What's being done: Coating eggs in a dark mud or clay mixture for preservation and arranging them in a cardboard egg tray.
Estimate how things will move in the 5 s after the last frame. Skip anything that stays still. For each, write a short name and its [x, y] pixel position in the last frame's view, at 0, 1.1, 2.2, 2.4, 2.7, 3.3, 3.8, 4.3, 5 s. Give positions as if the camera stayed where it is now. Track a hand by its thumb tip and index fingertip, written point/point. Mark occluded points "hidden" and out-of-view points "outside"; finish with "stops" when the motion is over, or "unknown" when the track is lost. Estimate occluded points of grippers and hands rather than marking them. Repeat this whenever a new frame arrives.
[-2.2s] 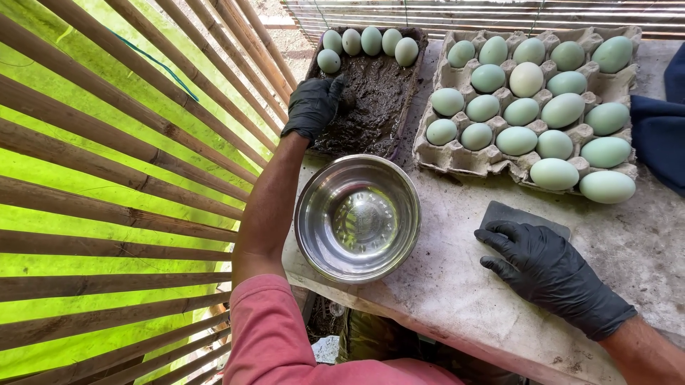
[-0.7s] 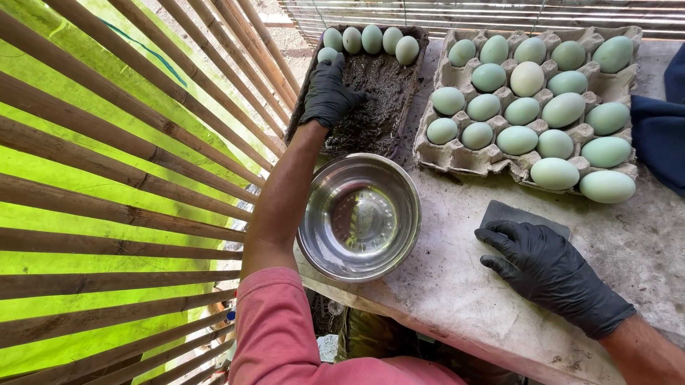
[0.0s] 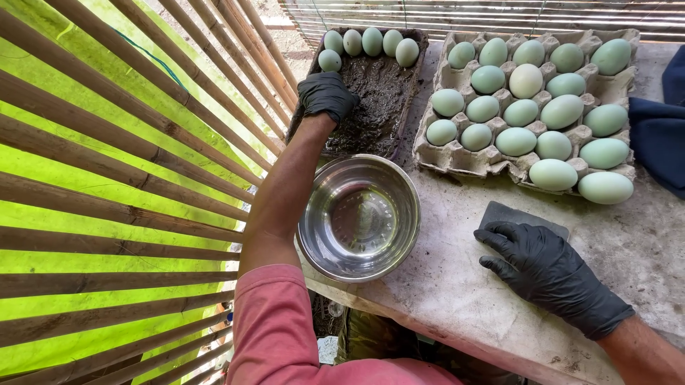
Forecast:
mud-coated egg: hidden hidden [335, 84] [352, 144] [361, 189] [361, 188] [354, 195] [352, 189] [352, 189]
left hand: [358, 93]/[342, 97] [360, 72]/[333, 85] [333, 86]/[339, 77] [358, 163]/[350, 130] [359, 201]/[352, 186] [350, 183]/[353, 182] [346, 192]/[327, 156] [238, 128]/[230, 92] [179, 66]/[198, 30]
right hand: [485, 260]/[478, 233] [485, 261]/[479, 233] [484, 260]/[477, 231] [484, 260]/[477, 230] [483, 259]/[475, 232] [481, 260]/[474, 230] [482, 259]/[473, 230] [461, 260]/[450, 233] [419, 228]/[418, 246]

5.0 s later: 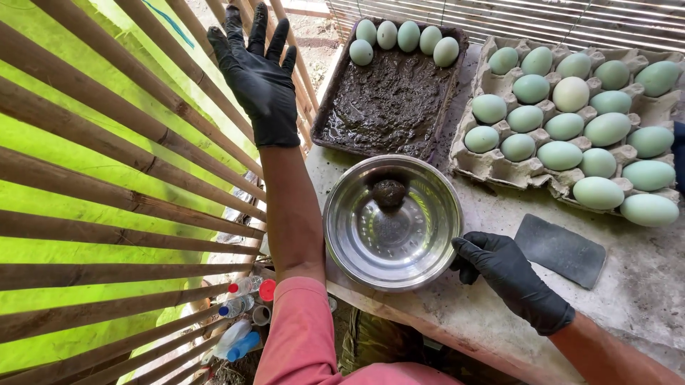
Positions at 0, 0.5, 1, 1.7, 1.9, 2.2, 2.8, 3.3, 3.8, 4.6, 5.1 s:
mud-coated egg: [389, 194] [405, 199] [425, 196] stops
duck egg: [361, 52] [361, 52] [361, 52] [361, 52] [362, 49] [363, 56] [372, 59] [369, 67] [371, 70] [382, 88] [373, 76]
stainless steel bowl: [393, 222] [417, 231] [424, 234] [424, 234] [424, 234] [423, 233] [449, 242] stops
left hand: [210, 44]/[234, 5] [291, 28]/[308, 13] [340, 51]/[342, 31] [351, 65]/[360, 31] [352, 63]/[362, 32] [353, 61]/[367, 45] [363, 67]/[378, 41] [367, 66]/[369, 62] [366, 65]/[377, 44] [390, 82]/[383, 56] [370, 75]/[362, 49]
right hand: [455, 240]/[451, 259] [487, 242]/[483, 261] [559, 220]/[537, 237] [544, 229]/[543, 221] [498, 242]/[510, 207] [474, 221]/[469, 207] [511, 230]/[509, 215] [511, 229]/[514, 212] [511, 229]/[514, 213] [512, 233]/[519, 217] [510, 231]/[511, 214]

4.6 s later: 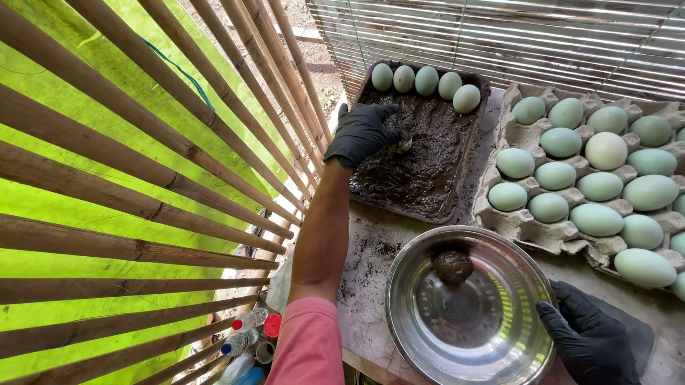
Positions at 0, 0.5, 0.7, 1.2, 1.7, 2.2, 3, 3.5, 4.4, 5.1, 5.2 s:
duck egg: [399, 141] [390, 126] [391, 126] [395, 117] [395, 116] [417, 123] [423, 150] [409, 129] [410, 118] stops
left hand: [408, 136]/[400, 107] [386, 124]/[378, 98] [387, 117]/[383, 102] [392, 116]/[391, 93] [375, 120]/[379, 121] [392, 124]/[417, 108] [426, 130]/[429, 120] [407, 118]/[409, 79] [412, 129]/[410, 95] [403, 116]/[413, 93] [398, 118]/[398, 103]
right hand: [543, 307]/[551, 287] [541, 305]/[542, 284] [541, 305]/[542, 285] [541, 306]/[546, 286] [540, 306]/[536, 283] stops

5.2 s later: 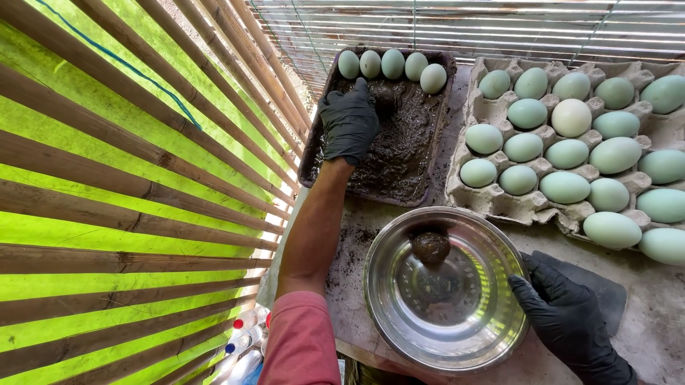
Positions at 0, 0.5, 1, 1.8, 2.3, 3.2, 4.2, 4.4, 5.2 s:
duck egg: [381, 101] [396, 101] [388, 101] [379, 113] [357, 115] [341, 110] [368, 114] [366, 114] [365, 107]
left hand: [367, 105]/[365, 89] [387, 101]/[402, 69] [391, 108]/[403, 71] [385, 111]/[395, 84] [366, 116]/[362, 75] [335, 93]/[332, 97] [368, 91]/[362, 87] [372, 97]/[361, 83] [351, 93]/[329, 55]

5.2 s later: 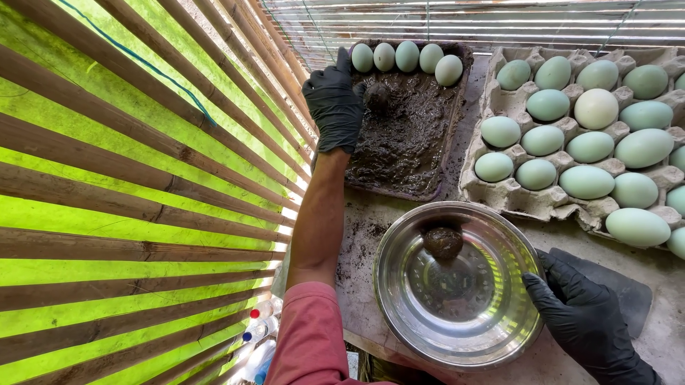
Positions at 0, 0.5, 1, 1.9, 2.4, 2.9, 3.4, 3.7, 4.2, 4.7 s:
left hand: [364, 87]/[341, 49] [384, 91]/[380, 70] [397, 104]/[396, 69] [381, 97]/[388, 64] [361, 90]/[365, 66] [382, 96]/[394, 69] [402, 119]/[397, 79] [368, 93]/[373, 70] [375, 92]/[375, 73] [381, 105]/[382, 87]

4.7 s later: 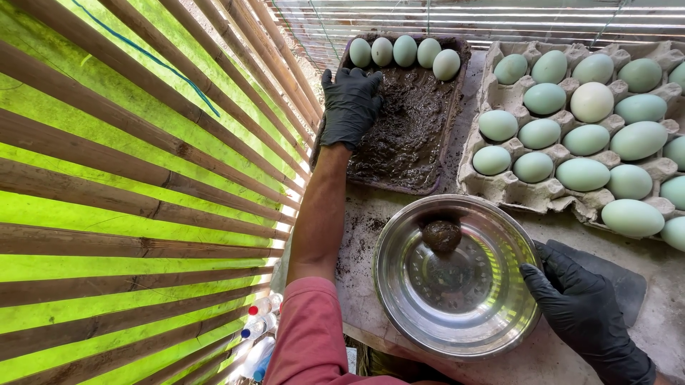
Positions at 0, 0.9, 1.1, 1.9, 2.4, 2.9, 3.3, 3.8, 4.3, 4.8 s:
duck egg: [376, 99] [384, 109] [390, 112] [395, 113] [396, 114] [395, 114] [395, 114] [395, 114] [390, 111] [382, 86]
left hand: [378, 99]/[379, 81] [394, 97]/[360, 101] [389, 88]/[372, 103] [388, 102]/[390, 98] [394, 105]/[391, 100] [375, 94]/[381, 87] [355, 87]/[355, 77] [360, 104]/[381, 80] [398, 124]/[394, 101] [391, 99]/[377, 70]

